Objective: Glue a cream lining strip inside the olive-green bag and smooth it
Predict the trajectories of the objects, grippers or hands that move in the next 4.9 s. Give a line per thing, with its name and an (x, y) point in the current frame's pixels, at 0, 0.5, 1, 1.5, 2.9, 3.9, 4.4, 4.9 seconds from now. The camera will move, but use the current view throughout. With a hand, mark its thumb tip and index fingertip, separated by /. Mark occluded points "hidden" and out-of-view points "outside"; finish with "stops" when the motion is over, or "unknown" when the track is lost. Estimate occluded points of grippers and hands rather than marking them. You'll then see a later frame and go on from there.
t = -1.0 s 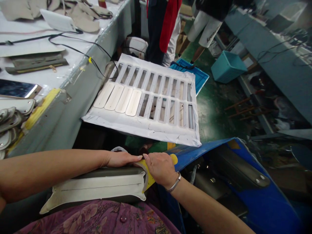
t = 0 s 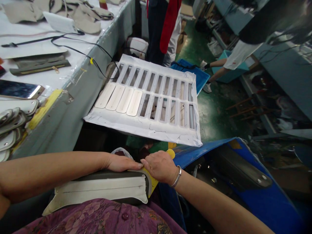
olive-green bag with cream lining: (99, 189) (102, 190) (107, 185) (106, 189) (107, 183) (104, 184) stops
yellow plastic scraper tool: (153, 176) (154, 181) (156, 183) (162, 188) (162, 201) hidden hidden hidden
left hand: (144, 165)/(141, 172) (148, 170)/(147, 175) (150, 175)/(151, 176) (147, 177)/(149, 169) (147, 184)/(160, 162) (147, 184)/(153, 163) (147, 184)/(152, 162) (145, 186)/(146, 161)
right hand: (142, 161)/(149, 165) (145, 163)/(150, 168) (147, 167)/(152, 173) (155, 168)/(160, 175) (159, 200)/(160, 195) unknown

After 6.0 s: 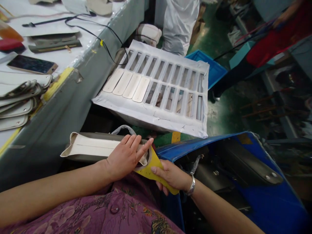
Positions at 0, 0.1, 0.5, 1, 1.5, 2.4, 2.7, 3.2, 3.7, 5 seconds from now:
olive-green bag with cream lining: (103, 148) (103, 147) (103, 145) (104, 142) (103, 148) (102, 148) (102, 145) (103, 149) (101, 147) (96, 151)
yellow plastic scraper tool: (154, 169) (154, 169) (152, 167) (149, 160) (193, 168) (185, 138) (167, 123) (154, 114) (168, 122) hidden
left hand: (139, 152)/(152, 140) (139, 152)/(152, 140) (137, 156)/(151, 141) (144, 168)/(150, 138) (142, 171)/(143, 138) (142, 167)/(145, 139) (143, 166)/(146, 141) (141, 164)/(144, 140) (141, 165)/(144, 139) (133, 163)/(136, 141)
right hand: (151, 168)/(152, 173) (151, 168)/(150, 173) (149, 165)/(148, 172) (145, 159)/(142, 164) (183, 161)/(177, 162) (176, 129)/(167, 135) (157, 122)/(152, 129) (145, 113)/(143, 123) (161, 119)/(156, 127) unknown

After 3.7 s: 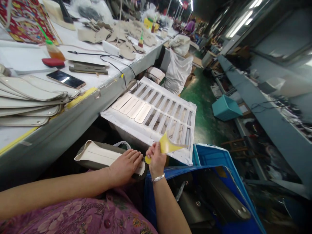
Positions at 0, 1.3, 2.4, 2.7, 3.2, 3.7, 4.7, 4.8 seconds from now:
olive-green bag with cream lining: (107, 157) (103, 159) (106, 153) (109, 156) (105, 152) (107, 147) (97, 159) (100, 159)
yellow plastic scraper tool: (165, 146) hidden (96, 136) (95, 138) (95, 140) (101, 141) (115, 167) (101, 178)
left hand: (137, 180)/(143, 156) (133, 176)/(138, 157) (67, 137)/(96, 142) (78, 140)/(92, 144) (80, 138)/(96, 140) (84, 139)/(96, 138) (76, 140)/(91, 141) (72, 140)/(91, 141)

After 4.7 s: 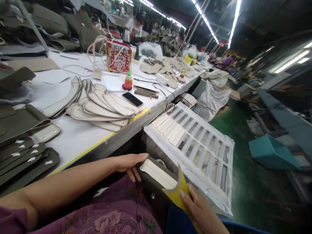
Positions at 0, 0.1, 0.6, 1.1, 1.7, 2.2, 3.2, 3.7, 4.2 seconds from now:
olive-green bag with cream lining: (159, 178) (160, 179) (165, 184) (164, 184) (165, 183) (168, 182) (171, 193) (175, 195) (168, 188)
yellow plastic scraper tool: (180, 194) (166, 200) (139, 194) (134, 196) (131, 187) (139, 181) (147, 200) (169, 173) (158, 153)
left hand: (148, 156)/(150, 157) (145, 155)/(150, 157) (140, 153)/(149, 157) (141, 154)/(147, 159) (141, 149)/(152, 157) (147, 153)/(152, 156) (149, 156)/(149, 162) (141, 174)/(142, 156) (142, 168)/(144, 156)
right hand: (180, 187)/(178, 188) (167, 195)/(165, 192) (144, 184)/(143, 184) (141, 182)/(135, 189) (137, 180)/(130, 190) (141, 178)/(131, 190) (150, 189)/(144, 195) (162, 165)/(163, 159) (153, 148)/(151, 148)

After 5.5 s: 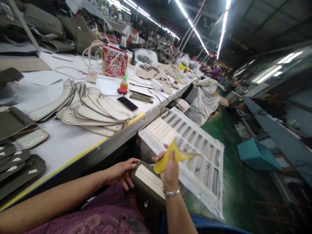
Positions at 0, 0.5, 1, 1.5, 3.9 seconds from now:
olive-green bag with cream lining: (153, 185) (162, 188) (157, 187) (165, 194) (162, 191)
yellow plastic scraper tool: (171, 156) (190, 177) (184, 173) (185, 175) (185, 175)
left hand: (139, 166)/(142, 162) (146, 163)/(145, 163) (147, 164)/(144, 162) (166, 210)/(171, 186) unknown
right hand: (173, 149)/(166, 145) (191, 176)/(193, 176) (185, 173)/(187, 174) (189, 201)/(181, 191) (220, 230)/(202, 214)

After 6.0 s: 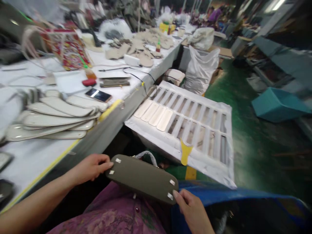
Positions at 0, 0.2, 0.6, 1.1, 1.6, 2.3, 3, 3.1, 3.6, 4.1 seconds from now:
olive-green bag with cream lining: (141, 194) (128, 192) (119, 190) (128, 190) (140, 161) (145, 161) (146, 161) (146, 162) (144, 164) (141, 161)
olive base panel with four studs: (143, 178) (139, 178) (134, 176) (136, 177) (135, 174) (139, 174) (140, 174) (139, 175) stops
left hand: (113, 163)/(104, 171) (110, 162)/(101, 168) (107, 162)/(100, 167) (108, 164)/(105, 164) (164, 203)/(174, 176) (160, 194)/(175, 178) (164, 197)/(179, 180) (166, 200)/(178, 183) (162, 203)/(163, 200) (161, 199)/(168, 192)

